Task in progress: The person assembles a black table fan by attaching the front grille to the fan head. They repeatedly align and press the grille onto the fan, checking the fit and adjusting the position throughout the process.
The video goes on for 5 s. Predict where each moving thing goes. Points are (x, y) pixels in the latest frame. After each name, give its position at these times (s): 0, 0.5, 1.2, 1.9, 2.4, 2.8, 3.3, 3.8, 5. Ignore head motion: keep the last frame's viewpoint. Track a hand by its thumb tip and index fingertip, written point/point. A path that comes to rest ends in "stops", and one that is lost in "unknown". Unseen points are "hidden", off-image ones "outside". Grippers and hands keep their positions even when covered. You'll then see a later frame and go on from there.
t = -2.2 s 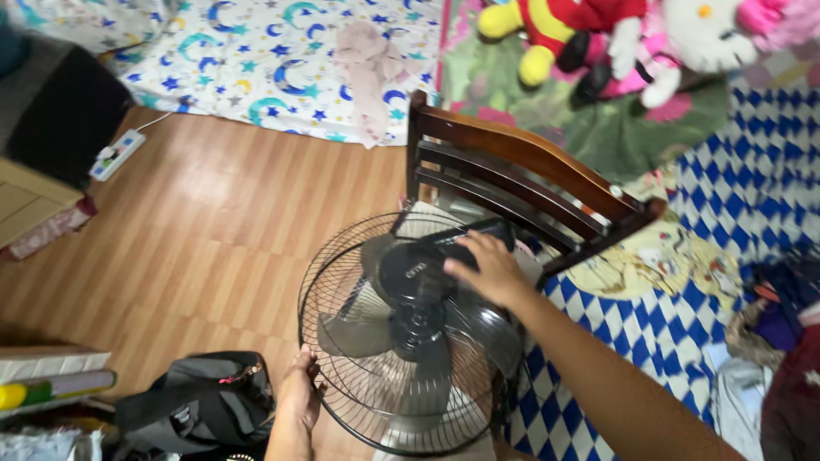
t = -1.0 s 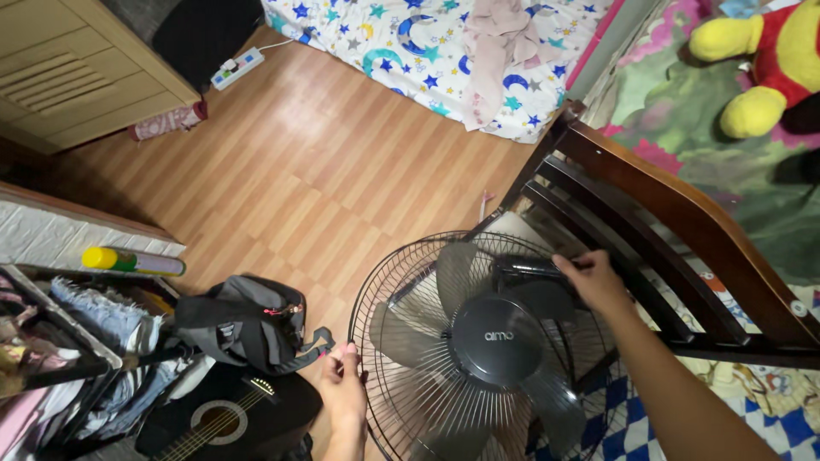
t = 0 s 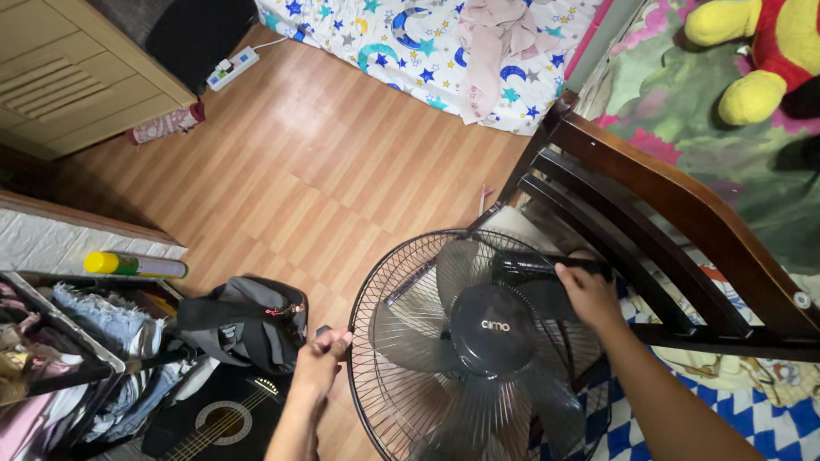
black wire front fan grille: (492, 332) (485, 343) (496, 331) (478, 343) (495, 355) (511, 348) (495, 349) (496, 347) (479, 350)
left hand: (346, 338)/(351, 335) (340, 336)/(347, 333) (353, 311)/(346, 310) (362, 279)/(366, 281) (389, 274)/(392, 261) (386, 270)/(387, 267) (396, 271)/(387, 269) (397, 274)/(392, 268) (372, 263)/(376, 266)
right hand: (561, 270)/(566, 271) (561, 285)/(568, 279) (557, 276)/(568, 269) (552, 287)/(557, 279) (567, 284)/(569, 302) (549, 250)/(546, 249) (499, 226)/(513, 231) (499, 233)/(502, 266) (556, 260)/(555, 270)

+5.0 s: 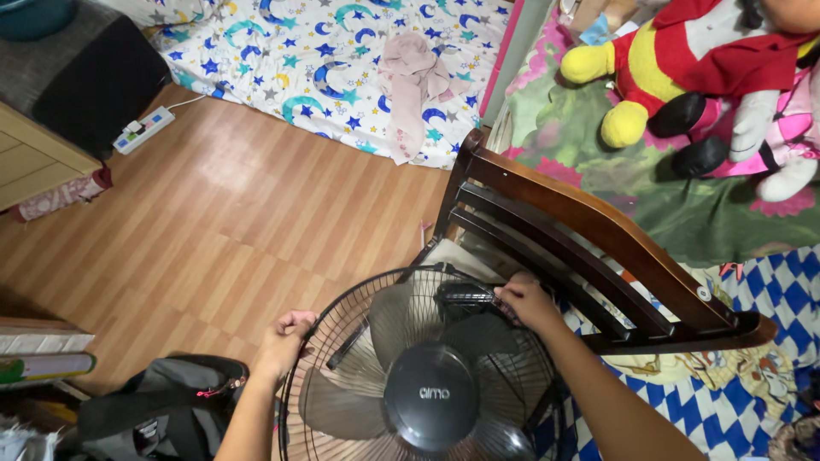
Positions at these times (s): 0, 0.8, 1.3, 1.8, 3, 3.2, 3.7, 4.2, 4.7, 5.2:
black wire front fan grille: (430, 394) (426, 400) (423, 404) (426, 408) (425, 406) (420, 405) (421, 404) (423, 404) (418, 407) (413, 404)
left hand: (310, 318)/(316, 320) (326, 318)/(323, 312) (309, 321)/(318, 320) (306, 331)/(307, 324) (300, 330)/(310, 323) (314, 325)/(310, 318) (303, 334)/(306, 323) (304, 337)/(310, 336) (301, 337)/(311, 339) (299, 336)/(303, 338)
right hand: (495, 290)/(496, 300) (492, 295)/(488, 296) (498, 301)/(492, 299) (523, 324)/(520, 314) (519, 324)/(521, 330) (516, 323)/(519, 319) (458, 333)/(478, 314) (489, 297)/(497, 286) (506, 314)/(500, 307) (514, 306)/(509, 298)

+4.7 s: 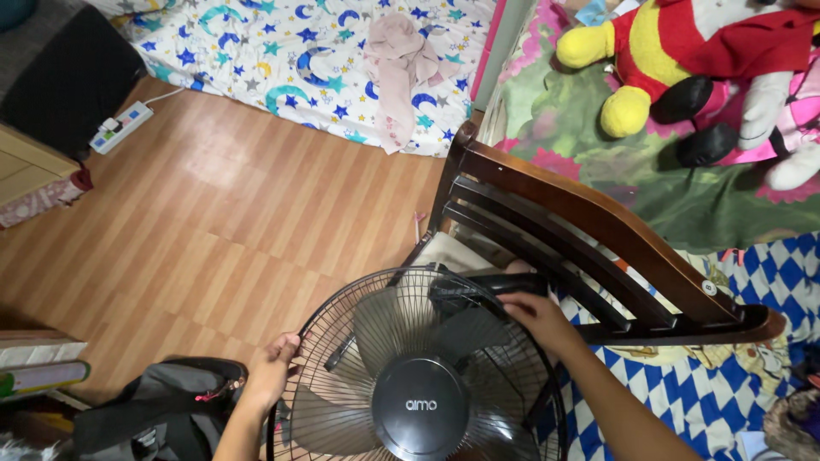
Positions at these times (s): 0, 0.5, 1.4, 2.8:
black wire front fan grille: (419, 405) (413, 402) (416, 408) (414, 374)
left hand: (295, 339)/(306, 340) (293, 337)/(298, 339) (293, 339)/(297, 335) (270, 450)/(265, 423)
right hand: (505, 307)/(498, 299) (512, 299)/(507, 290) (512, 311)/(507, 299) (560, 452)/(551, 440)

